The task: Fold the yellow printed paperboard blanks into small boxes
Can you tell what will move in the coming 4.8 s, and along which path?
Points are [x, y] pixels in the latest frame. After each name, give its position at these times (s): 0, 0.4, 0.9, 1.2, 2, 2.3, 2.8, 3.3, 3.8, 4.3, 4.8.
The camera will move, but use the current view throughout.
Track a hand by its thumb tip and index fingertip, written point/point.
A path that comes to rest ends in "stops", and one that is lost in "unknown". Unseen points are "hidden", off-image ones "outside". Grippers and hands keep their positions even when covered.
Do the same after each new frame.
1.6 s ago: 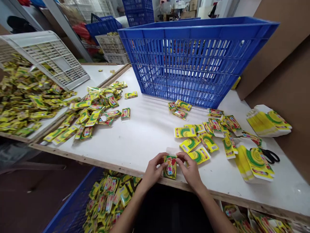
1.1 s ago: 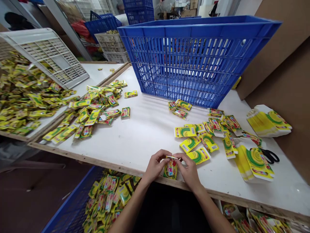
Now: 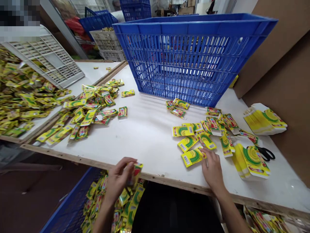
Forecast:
small yellow printed box: [193, 157] [176, 164] [171, 166] [171, 167] [171, 169] [171, 169] [171, 171] hidden hidden hidden hidden
small yellow printed box: [183, 131] [183, 131] [183, 131] [183, 131] [183, 131] [183, 131] [183, 131] [181, 132] [166, 162] [170, 168] [170, 169]
left hand: [135, 163]/[138, 162] [169, 172]/[169, 160] [171, 166]/[170, 156] [171, 160]/[171, 152] [172, 157]/[174, 157] [173, 156]/[174, 158] [173, 162]/[175, 161] [121, 173]/[121, 168] [163, 160]/[161, 150] [169, 162]/[169, 156] [171, 160]/[171, 154]
right hand: [203, 158]/[197, 150] [191, 159]/[187, 158] [179, 161]/[178, 155] [178, 158]/[176, 155] [177, 157]/[175, 158] [177, 158]/[175, 159] [176, 163]/[175, 163] [182, 137]/[180, 127] [172, 155]/[170, 151] [177, 160]/[176, 155] [175, 161]/[173, 156]

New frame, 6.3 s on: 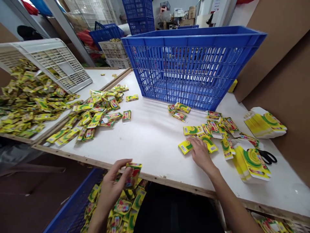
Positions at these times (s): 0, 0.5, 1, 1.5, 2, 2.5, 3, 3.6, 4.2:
small yellow printed box: [188, 146] [179, 163] [177, 164] [174, 168] [173, 169] [168, 169] hidden hidden hidden
small yellow printed box: [209, 144] [209, 144] [209, 144] [209, 144] [209, 144] [209, 144] [188, 150] [176, 169] [176, 169]
left hand: [132, 168]/[132, 163] [176, 165]/[179, 159] [177, 164]/[174, 153] [175, 163]/[174, 155] [176, 159]/[175, 158] [166, 161]/[167, 160] [153, 161]/[150, 152] [174, 166]/[174, 156] [176, 162]/[176, 156]
right hand: [193, 150]/[185, 141] [175, 164]/[176, 160] [184, 159]/[186, 156] [181, 159]/[179, 154] [178, 159]/[178, 158] [188, 157]/[187, 153] [190, 157]/[190, 150] [181, 163]/[180, 158] [182, 161]/[180, 157]

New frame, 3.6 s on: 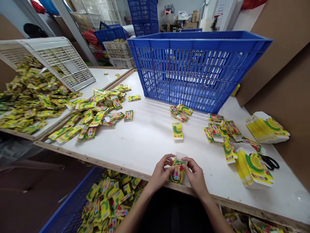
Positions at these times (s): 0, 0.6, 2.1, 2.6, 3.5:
small yellow printed box: [178, 170] [178, 170] [114, 183] hidden hidden
small yellow printed box: [178, 131] [178, 131] [179, 137] [171, 172] [168, 175]
left hand: [176, 167]/[176, 157] [178, 163]/[178, 157] [112, 179]/[113, 174] [174, 169]/[173, 158] [175, 164]/[177, 163]
right hand: [183, 165]/[182, 160] [184, 163]/[182, 159] [184, 136]/[181, 137] [180, 160]/[183, 160] [179, 167]/[178, 164]

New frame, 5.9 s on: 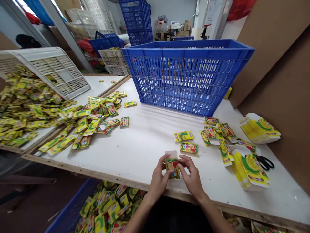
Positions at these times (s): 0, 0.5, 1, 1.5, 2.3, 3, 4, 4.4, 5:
small yellow printed box: [172, 168] [175, 177] [178, 178] [178, 177] [147, 178] hidden hidden hidden hidden
small yellow printed box: [189, 148] [189, 148] [189, 148] [189, 148] [189, 148] [176, 173] [175, 179] stops
left hand: [174, 170]/[170, 156] [173, 172]/[175, 168] [178, 169]/[177, 161] [179, 167]/[179, 166] [146, 168]/[146, 164] [177, 171]/[176, 160] [176, 169]/[176, 166] [176, 168]/[176, 167] [176, 165]/[177, 167]
right hand: [179, 164]/[179, 157] [180, 173]/[179, 165] [184, 170]/[182, 163] [182, 169]/[181, 167] [194, 157]/[196, 152] [187, 167]/[185, 167] [179, 170]/[178, 168] [180, 169]/[178, 168] [180, 167]/[178, 169]

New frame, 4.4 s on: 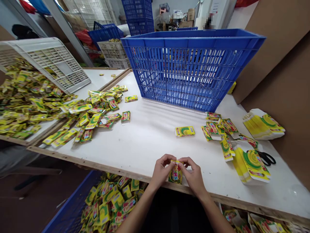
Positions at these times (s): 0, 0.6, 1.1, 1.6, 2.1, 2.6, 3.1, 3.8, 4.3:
small yellow printed box: [185, 131] [185, 131] [185, 131] [181, 132] [172, 159] [173, 171] stops
left hand: [177, 162]/[176, 161] [176, 159]/[178, 162] [177, 165]/[179, 165] [118, 172]/[118, 167] [171, 158]/[168, 149] [174, 162]/[173, 161] [173, 162]/[174, 157] [175, 158]/[176, 159] [175, 163]/[175, 160]
right hand: [180, 163]/[179, 163] [180, 162]/[178, 163] [181, 167]/[178, 167] [183, 137]/[181, 128] [176, 153]/[174, 150] [176, 158]/[176, 164] [177, 158]/[175, 161] [177, 158]/[176, 160] [178, 161]/[176, 161]

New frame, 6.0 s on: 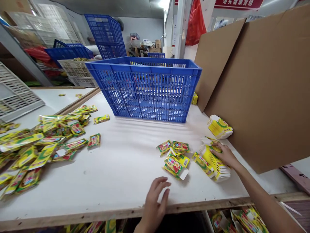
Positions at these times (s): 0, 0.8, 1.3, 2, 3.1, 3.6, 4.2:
stack of flat yellow box blanks: [216, 160] [216, 168] [221, 169] stops
small yellow printed box: [203, 164] [202, 161] [206, 162] [185, 163] [161, 185] [158, 193] [159, 195]
small yellow printed box: [211, 140] [211, 140] [211, 140] [210, 140] [175, 143] stops
small yellow printed box: [174, 166] [174, 166] [174, 166] [168, 160] [138, 151] stops
small yellow printed box: [180, 146] [180, 146] [180, 146] [181, 145] [158, 149] stops
left hand: [168, 190]/[172, 186] [207, 186]/[209, 166] [210, 187]/[212, 166] [176, 173]/[185, 169] [160, 184]/[155, 174] [158, 186]/[158, 183] [159, 183]/[160, 181]
right hand: [211, 149]/[213, 147] [209, 161]/[211, 158] [215, 162]/[215, 158] [214, 137]/[214, 138] [168, 179]/[167, 175] [163, 183]/[161, 183] [163, 183]/[162, 182]

